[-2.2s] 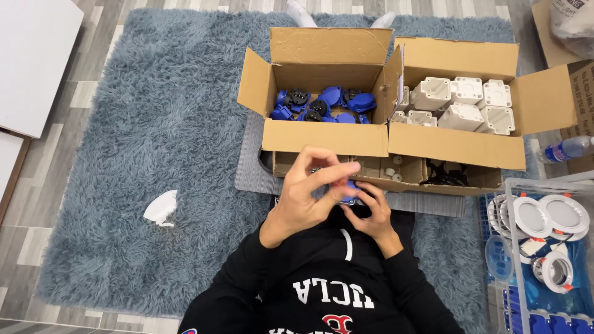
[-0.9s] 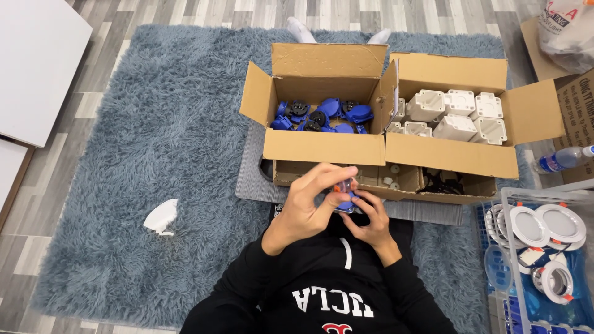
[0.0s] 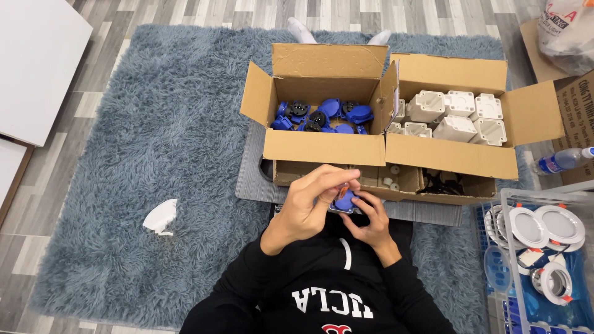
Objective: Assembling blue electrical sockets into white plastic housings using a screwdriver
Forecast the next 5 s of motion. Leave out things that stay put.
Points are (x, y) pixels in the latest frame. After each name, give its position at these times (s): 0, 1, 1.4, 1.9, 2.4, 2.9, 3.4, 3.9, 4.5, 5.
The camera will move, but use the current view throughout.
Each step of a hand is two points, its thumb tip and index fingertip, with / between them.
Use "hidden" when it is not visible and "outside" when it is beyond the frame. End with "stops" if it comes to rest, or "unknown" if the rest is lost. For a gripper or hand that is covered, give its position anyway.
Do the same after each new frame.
orange-handled screwdriver: (343, 190) (343, 187) (345, 188) (347, 191) (347, 193) (295, 181) (280, 164) (288, 166) (274, 184) (276, 199)
blue socket in white housing: (343, 201) (344, 202) (344, 202) (345, 204) (347, 205) (343, 201) (342, 205) (339, 205) (336, 191) (336, 191)
left hand: (339, 186)/(360, 172) (346, 191)/(358, 170) (346, 190)/(357, 172) (355, 197)/(359, 173) (348, 197)/(363, 170) (303, 187)/(263, 156) (286, 171)/(250, 161) (291, 171)/(261, 158) (267, 191)/(215, 179) (271, 205)/(225, 189)
right hand: (342, 211)/(353, 198) (342, 212)/(353, 198) (342, 212)/(353, 198) (342, 212)/(352, 199) (341, 213)/(353, 198) (343, 212)/(354, 198) (343, 218)/(355, 204) (339, 218)/(349, 206) (339, 211)/(349, 196) (344, 218)/(344, 207)

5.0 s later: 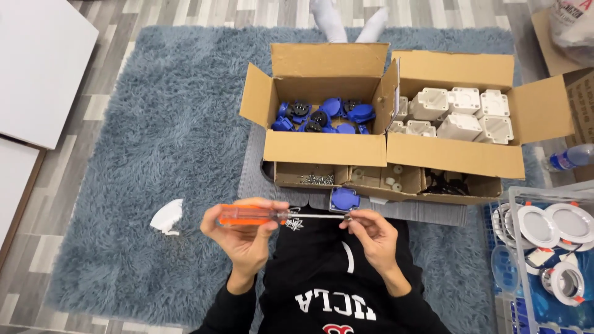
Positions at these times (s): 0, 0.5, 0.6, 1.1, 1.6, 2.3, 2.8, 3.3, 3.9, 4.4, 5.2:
orange-handled screwdriver: (281, 215) (281, 216) (283, 216) (281, 212) (283, 213) (282, 213) (277, 202) (297, 190) (328, 183) (337, 185) (340, 186)
small metal screw: (348, 217) (351, 219) (352, 219) (349, 215) (352, 221) (351, 222) (315, 200) hidden hidden hidden hidden
left hand: (276, 221)/(228, 207) (277, 221)/(230, 206) (279, 221)/(230, 206) (278, 216)/(226, 194) (280, 216)/(228, 192) (279, 218)/(226, 194) (285, 210)/(234, 188) (305, 198)/(267, 164) (338, 191)/(328, 166) (362, 190)/(350, 170) (340, 178)/(357, 167)
right hand: (352, 225)/(352, 215) (354, 226)/(355, 219) (356, 226)/(357, 220) (353, 220)/(354, 216) (355, 222)/(358, 219) (353, 225)/(358, 224) (327, 205)/(331, 197) (333, 210)/(334, 203) (338, 214)/(342, 207) (341, 215)/(344, 207) (336, 216)/(340, 205)

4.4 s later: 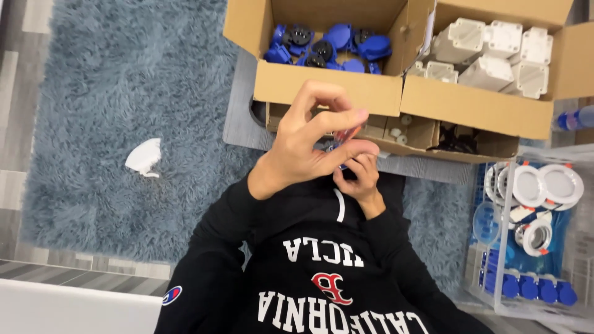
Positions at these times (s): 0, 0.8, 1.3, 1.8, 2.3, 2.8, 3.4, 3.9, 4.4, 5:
left hand: (373, 143)/(364, 119) (352, 128)/(375, 115) (344, 122)/(368, 107) (354, 132)/(372, 112) (362, 137)/(373, 106) (361, 132)/(370, 102) (353, 126)/(370, 102) (352, 125)/(374, 102) (352, 119)/(377, 98) (358, 133)/(374, 107)

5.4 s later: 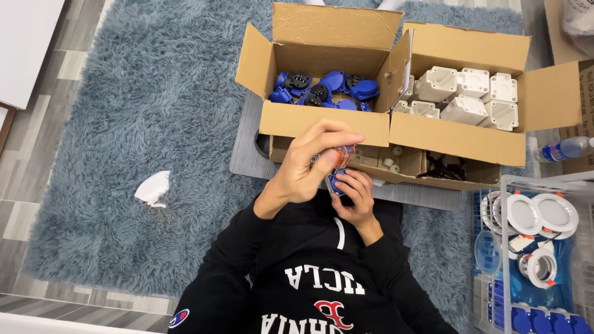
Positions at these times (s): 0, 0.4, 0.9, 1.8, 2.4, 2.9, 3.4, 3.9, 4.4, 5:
left hand: (337, 151)/(361, 136) (338, 147)/(362, 135) (350, 163)/(360, 134) (355, 164)/(360, 136) (348, 156)/(365, 143) (351, 167)/(358, 140) (347, 162)/(359, 140) (337, 155)/(357, 142) (346, 163)/(351, 137) (347, 166)/(346, 134)

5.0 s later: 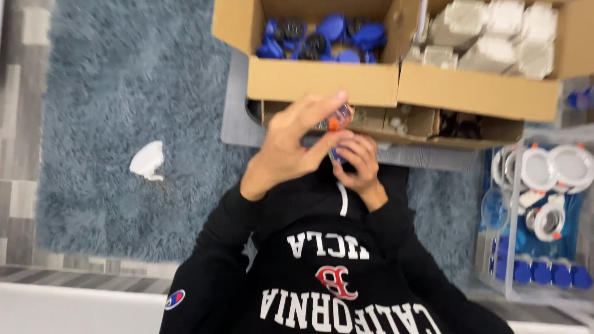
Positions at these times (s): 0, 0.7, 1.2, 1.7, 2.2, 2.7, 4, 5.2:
orange-handled screwdriver: (336, 121) (345, 205) (340, 197) stops
blue socket in white housing: (340, 151) (349, 146) (349, 146) (347, 148) (353, 173) (353, 173) (346, 176) (339, 179)
left hand: (348, 133)/(345, 94) (365, 215)/(376, 198) (357, 177)/(361, 161) (360, 162)/(352, 134) (359, 187)/(357, 151) (347, 200)/(340, 148) (346, 200)/(340, 150) (335, 192)/(336, 156)
right hand: (331, 159)/(336, 147) (381, 166)/(385, 157) (377, 163)/(376, 161) (371, 165)/(366, 164) (386, 168)/(344, 174) (358, 189)/(362, 151) (355, 186)/(359, 152) (343, 202)/(354, 164)

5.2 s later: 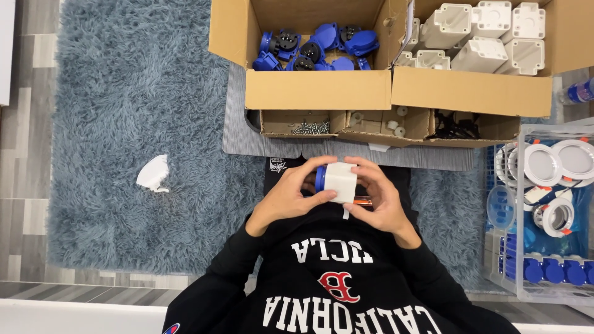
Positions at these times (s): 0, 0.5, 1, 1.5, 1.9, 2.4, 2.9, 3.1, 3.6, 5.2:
blue socket in white housing: (337, 182) (342, 185) (344, 187) (347, 185) (347, 182) (344, 181) (345, 181) (346, 183) (345, 176) (561, 244)
left hand: (334, 195)/(333, 158) (337, 206)/(337, 162) (340, 208)/(344, 170) (341, 201)/(339, 157) (342, 205)/(343, 162) (341, 195)/(339, 156) (342, 202)/(345, 176) (343, 208)/(345, 163) (341, 194)/(340, 156) (367, 180)/(369, 166)
right hand: (342, 204)/(351, 166) (352, 194)/(349, 167) (363, 193)/(355, 156) (341, 200)/(351, 168) (362, 193)/(358, 150) (341, 199)/(352, 163) (351, 185)/(349, 153) (345, 193)/(349, 157) (342, 198)/(351, 157) (551, 253)/(576, 254)

